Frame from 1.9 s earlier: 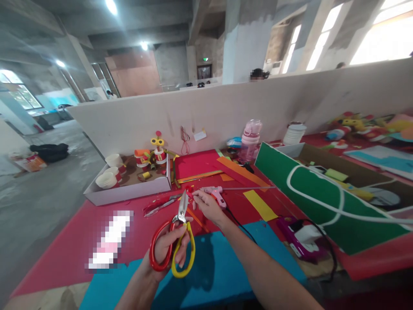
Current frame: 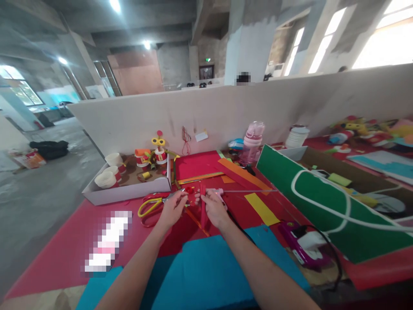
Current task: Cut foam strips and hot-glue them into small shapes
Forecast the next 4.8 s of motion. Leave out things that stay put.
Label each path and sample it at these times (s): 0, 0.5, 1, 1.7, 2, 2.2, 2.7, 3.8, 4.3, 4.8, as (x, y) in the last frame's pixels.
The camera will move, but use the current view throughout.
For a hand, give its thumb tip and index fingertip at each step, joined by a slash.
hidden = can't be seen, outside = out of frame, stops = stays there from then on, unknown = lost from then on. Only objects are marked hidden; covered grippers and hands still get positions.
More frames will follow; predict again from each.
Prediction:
orange foam strip: (196, 221) (196, 221) (196, 221) (196, 221) (196, 221) (196, 221) (189, 215) (184, 217) (183, 218) (175, 220)
red foam strip: (203, 207) (205, 208) (206, 211) (199, 211) (196, 212) (200, 209) (200, 212) (202, 210) (194, 205) (200, 206)
red foam strip: hidden hidden hidden hidden (191, 195) (173, 189) hidden hidden hidden hidden
left hand: (187, 198)/(190, 197) (175, 194)/(174, 193) (175, 204)/(176, 201) (193, 203)/(194, 206) (193, 203)/(190, 211) (175, 197)/(173, 202) (183, 207)/(185, 209) (164, 198)/(168, 196) (188, 201)/(188, 206) (188, 202)/(186, 207)
right hand: (200, 194)/(201, 192) (200, 194)/(201, 195) (200, 195)/(202, 196) (197, 195)/(195, 192) (195, 196)/(191, 195) (199, 192)/(195, 197) (195, 195)/(194, 203) (189, 204)/(194, 207) (186, 206)/(188, 210) (195, 196)/(192, 204)

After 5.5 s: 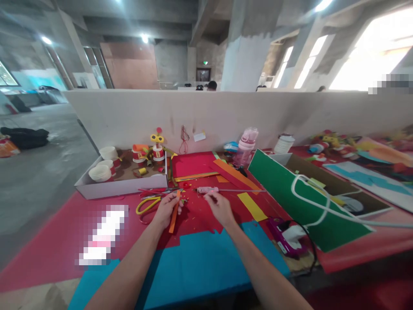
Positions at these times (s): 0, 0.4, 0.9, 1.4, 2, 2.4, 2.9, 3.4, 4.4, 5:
pink hot glue gun: (212, 191) (211, 192) (211, 192) (212, 193) (210, 189) (205, 189) (202, 192) stops
orange foam strip: (175, 213) (169, 216) (167, 219) stops
right hand: (207, 195)/(205, 197) (216, 191)/(216, 191) (214, 194)/(216, 194) (213, 197)/(218, 195) (210, 190)/(211, 198) (204, 194)/(202, 198) (202, 198)/(202, 201) stops

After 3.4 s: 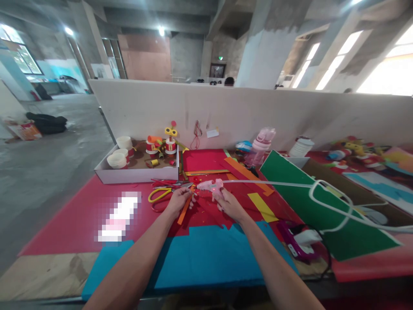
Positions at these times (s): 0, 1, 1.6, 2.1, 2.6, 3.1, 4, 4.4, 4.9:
pink hot glue gun: (215, 187) (213, 186) (215, 186) (225, 182) (225, 187) stops
left hand: (195, 190)/(192, 194) (195, 191)/(192, 194) (195, 191)/(193, 194) (196, 190)/(193, 194) (192, 187)/(190, 190) (189, 184)/(187, 187) (197, 190)/(194, 193) (198, 190)/(194, 193) (200, 193)/(198, 197)
right hand: (214, 194)/(213, 195) (212, 193)/(212, 195) (213, 193)/(214, 197) (220, 187)/(221, 191) (222, 186)/(226, 189) (202, 193)/(202, 194) (205, 188)/(205, 186) (205, 186)/(205, 189) (201, 191)/(204, 195)

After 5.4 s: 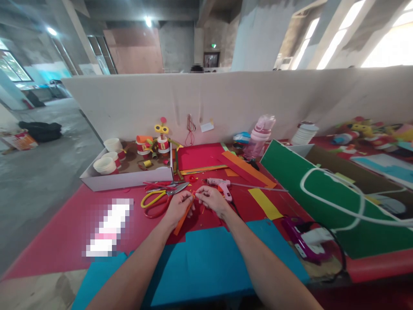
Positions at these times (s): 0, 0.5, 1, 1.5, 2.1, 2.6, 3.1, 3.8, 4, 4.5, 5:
orange foam strip: (184, 215) (184, 216) (189, 219) (184, 215) (183, 216) (180, 203) (178, 186) (200, 176) (200, 176) (201, 175) (198, 173)
red foam strip: (199, 204) (199, 205) (199, 207) (199, 205) (199, 205) (201, 202) (183, 211) (175, 187) stops

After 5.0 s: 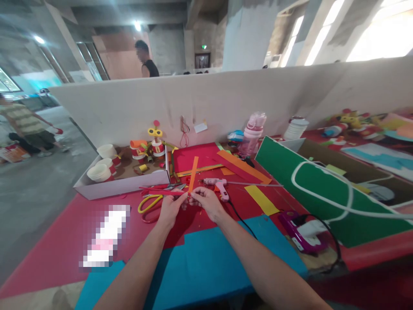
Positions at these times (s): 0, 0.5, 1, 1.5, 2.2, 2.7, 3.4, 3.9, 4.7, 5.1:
orange foam strip: (193, 175) (191, 175) (197, 183) (187, 200) (185, 194) (169, 198) (170, 193) (170, 193) (168, 197) (168, 198)
red foam strip: (169, 193) (173, 197) (168, 193) (168, 192) (190, 174) (191, 175) (193, 177) (197, 184) (191, 177) (189, 207)
left hand: (188, 193)/(186, 197) (189, 195)/(187, 197) (189, 195)/(189, 196) (189, 197)/(187, 200) (193, 200)/(192, 193) (185, 193)/(185, 196) (188, 195)/(186, 199) stops

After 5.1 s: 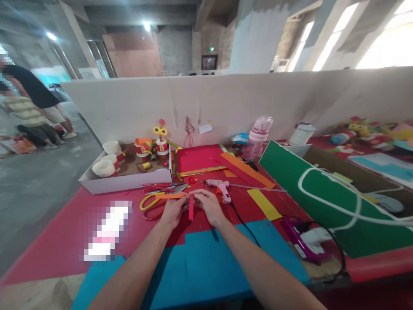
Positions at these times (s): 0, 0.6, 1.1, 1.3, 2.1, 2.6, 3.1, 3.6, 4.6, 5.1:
orange foam strip: (171, 196) (186, 178) (192, 176) (196, 178) (195, 179) (191, 178) (201, 172) (204, 177) stops
red foam strip: (191, 207) (185, 205) (176, 198) (176, 198) (174, 202) (172, 206) (184, 195) (186, 197) (185, 198) (182, 196)
left hand: (191, 196)/(189, 197) (192, 196)/(192, 194) (191, 194)/(189, 196) (191, 195)/(190, 198) (190, 196)/(189, 200) (187, 196)/(187, 200) (196, 188)/(195, 193) (201, 193)/(199, 197) stops
right hand: (194, 194)/(192, 194) (197, 191)/(197, 191) (193, 194)/(194, 194) (192, 194)/(194, 195) (191, 195)/(191, 197) (188, 195)/(189, 196) (197, 188)/(198, 188) (199, 194)/(202, 195) (201, 192)/(203, 191) (200, 195)/(203, 192)

